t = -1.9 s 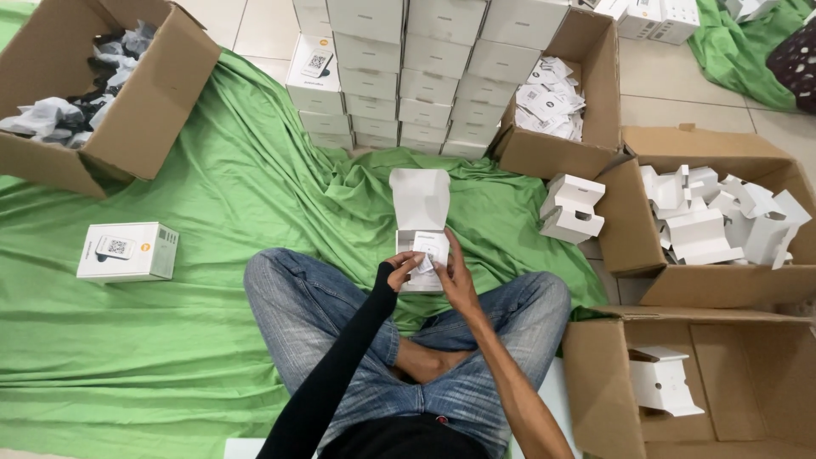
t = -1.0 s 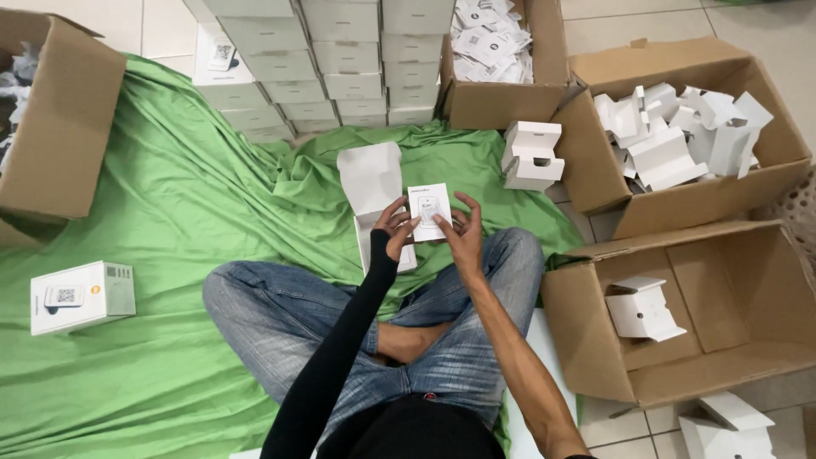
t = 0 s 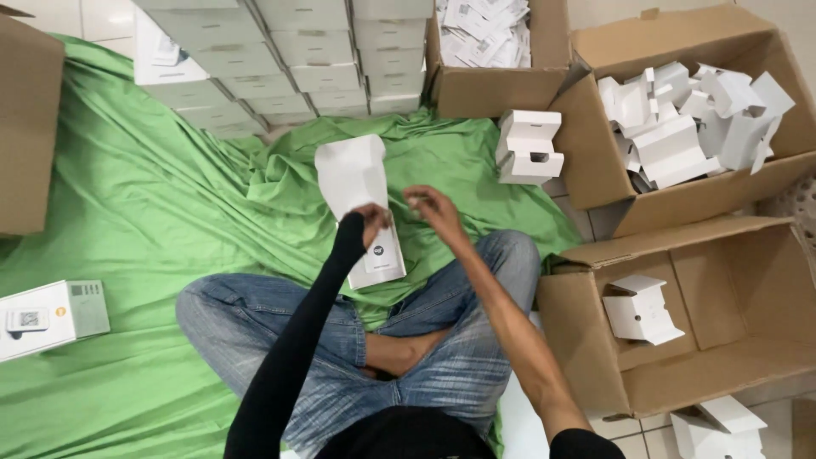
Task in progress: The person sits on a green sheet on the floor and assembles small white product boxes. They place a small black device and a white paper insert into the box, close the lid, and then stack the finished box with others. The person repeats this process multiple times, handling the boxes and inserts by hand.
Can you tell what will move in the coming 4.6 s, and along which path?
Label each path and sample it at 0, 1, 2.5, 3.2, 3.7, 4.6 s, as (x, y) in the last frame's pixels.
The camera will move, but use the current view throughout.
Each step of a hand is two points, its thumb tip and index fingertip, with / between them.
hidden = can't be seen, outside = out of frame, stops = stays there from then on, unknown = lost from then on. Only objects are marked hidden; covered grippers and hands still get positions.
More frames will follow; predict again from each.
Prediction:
white product box with QR code lid: (366, 229) (366, 229) (366, 229) (365, 222) (364, 239) (374, 260)
left hand: (377, 213)/(384, 221) (389, 258)/(388, 232) (408, 139)/(401, 107) (314, 186)/(329, 183) (309, 218)/(321, 207) (358, 255)/(343, 228)
right hand: (413, 201)/(407, 192) (384, 259)/(373, 243) (463, 133)/(462, 115) (377, 191)/(377, 179) (395, 203)/(386, 199) (390, 252)/(397, 228)

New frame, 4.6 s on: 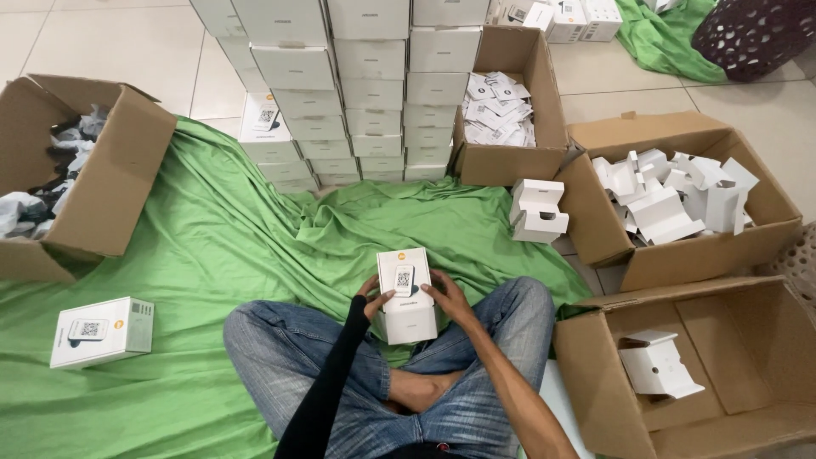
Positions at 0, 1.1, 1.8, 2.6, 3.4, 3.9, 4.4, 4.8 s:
white product box with QR code lid: (407, 296) (405, 287) (405, 275) (242, 172) (241, 98) stops
white product box with QR code lid: (102, 331) (102, 331) (102, 331) (102, 331) (102, 331) (148, 336) (207, 247) (383, 252)
left hand: (391, 293)/(378, 272) (391, 312)/(378, 304) (387, 286)/(372, 265) (212, 205)/(220, 196) (58, 323)/(46, 315) (95, 382)/(80, 391) (157, 296)/(162, 291) (370, 287)/(363, 280)
right hand: (423, 286)/(428, 270) (422, 315)/(434, 293) (430, 280)/(434, 265) (277, 217)/(282, 180) (159, 302)/(153, 284) (133, 353)/(147, 325) (206, 259)/(216, 234) (392, 271)/(402, 247)

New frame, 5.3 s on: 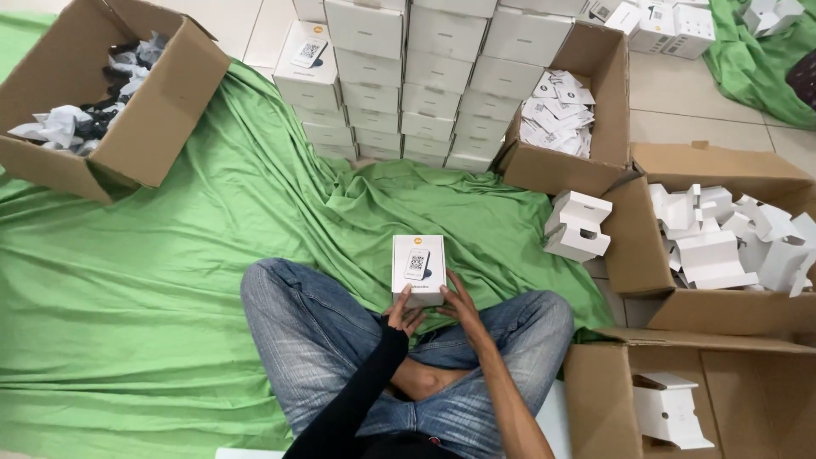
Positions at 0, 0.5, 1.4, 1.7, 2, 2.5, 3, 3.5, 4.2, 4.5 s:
white product box with QR code lid: (418, 269) (421, 269) (418, 245) (427, 249) (421, 241) stops
white cardboard insert with round hole: hidden hidden hidden (420, 268) (420, 268) (422, 265) (427, 264) (561, 284) (693, 420) (670, 425)
left hand: (407, 292)/(407, 296) (407, 301)/(412, 301) (413, 256)/(419, 250) (408, 237)/(399, 205) (391, 291)/(405, 253) (399, 279)/(407, 248) (404, 281)/(409, 238) (534, 281)/(553, 241) (681, 392)/(734, 391) (648, 392)/(702, 388)
right hand: (444, 286)/(446, 268) (461, 317)/(446, 318) (413, 295)/(414, 273) (416, 306)/(404, 270) (423, 300)/(415, 275) (437, 284)/(427, 248) (449, 281)/(448, 241) (600, 319)/(628, 271) outside/(777, 450) (710, 455)/(758, 438)

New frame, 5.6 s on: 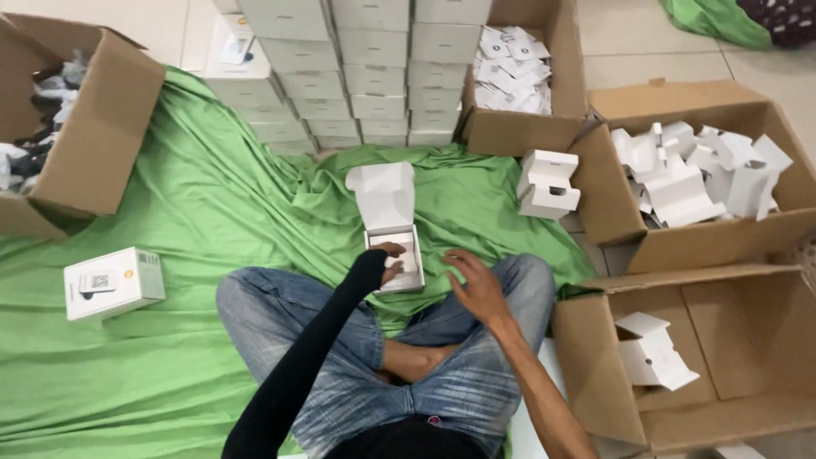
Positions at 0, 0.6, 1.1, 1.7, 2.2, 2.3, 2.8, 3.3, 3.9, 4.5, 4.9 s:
white cardboard insert with slot: (398, 258) (393, 249) (383, 239) (447, 222) (547, 176) (568, 160) (563, 163) (557, 163) (544, 172) stops
left hand: (395, 261)/(398, 248) (405, 271)/(403, 260) (382, 259)/(387, 247) (406, 246)/(397, 221) (517, 201)/(517, 186) (539, 182)/(541, 170) (542, 176)/(546, 165) (560, 185)/(535, 159) (390, 224)/(394, 214) (387, 256)/(387, 247) (387, 258)/(392, 245)
right hand: (448, 274)/(444, 259) (410, 280)/(394, 245) (405, 260)/(397, 236) (458, 228)/(462, 214) (578, 196)/(586, 183) (592, 183)/(592, 172) (585, 186)/(591, 174) (569, 175)/(583, 165) (434, 229)/(432, 205) (397, 257)/(387, 249) (402, 258)/(408, 237)

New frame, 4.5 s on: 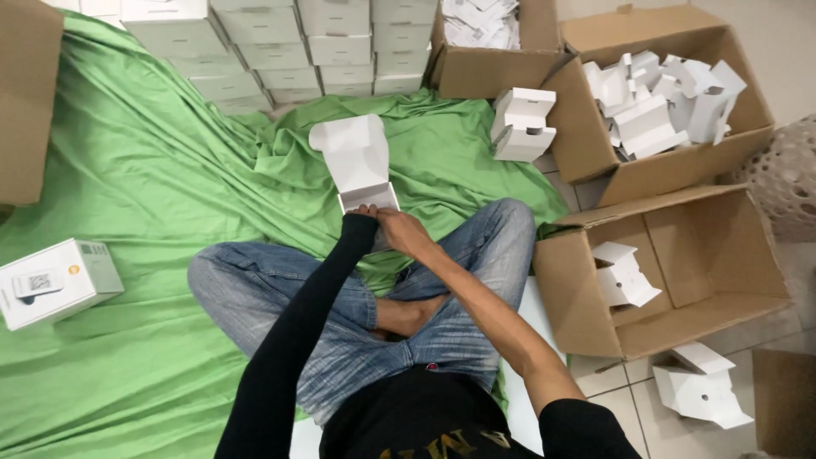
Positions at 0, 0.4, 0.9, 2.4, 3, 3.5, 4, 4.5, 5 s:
white product box with QR code lid: (362, 189) (362, 189) (362, 189) (362, 189) (362, 189) (362, 189) (377, 200) (375, 223) (372, 223)
white leaflets with QR code: (383, 223) (389, 220) (409, 204) (420, 202) (515, 18) hidden hidden hidden hidden
left hand: (373, 223)/(373, 213) (378, 227)/(381, 213) (396, 219)/(390, 194) (418, 207)/(415, 196) (492, 48)/(472, 13) (344, 174)/(328, 152) (325, 177)/(339, 174) (339, 217)/(344, 204) (362, 234)/(345, 203)
right hand: (389, 225)/(378, 217) (399, 227)/(402, 204) (418, 219)/(426, 192) (438, 192)/(438, 174) (529, 39)/(547, 13) (418, 173)/(417, 156) (405, 155)/(398, 161) (407, 211)/(396, 191) (394, 232)/(391, 205)

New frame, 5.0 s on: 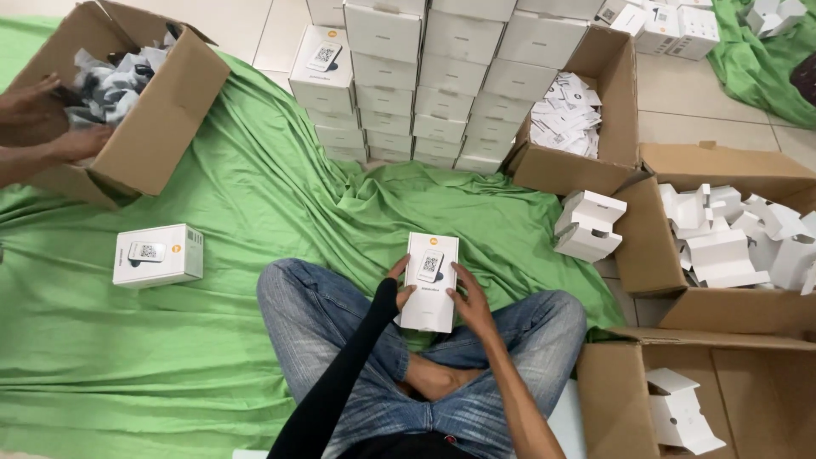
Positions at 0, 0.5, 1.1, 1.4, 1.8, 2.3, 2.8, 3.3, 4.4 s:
white product box with QR code lid: (428, 280) (430, 290) (442, 291) (437, 275) (431, 290) (385, 246) (312, 47) stops
white product box with QR code lid: (158, 255) (158, 255) (158, 255) (158, 255) (158, 255) (158, 255) (158, 255) (158, 255) (187, 254)
left hand: (415, 288)/(408, 257) (411, 315)/(404, 284) (411, 280)/(413, 266) (414, 273)/(411, 254) (410, 299)/(403, 266) (362, 270)/(354, 245) (268, 49)/(279, 43) (158, 198)/(153, 190) (136, 272)/(109, 276)
right hand: (448, 293)/(451, 267) (451, 312)/(457, 296) (471, 290)/(470, 275) (457, 278)/(467, 258) (452, 297)/(463, 276) (418, 275)/(423, 255) (311, 153)/(319, 113) (228, 243)/(225, 214) (184, 285)/(211, 259)

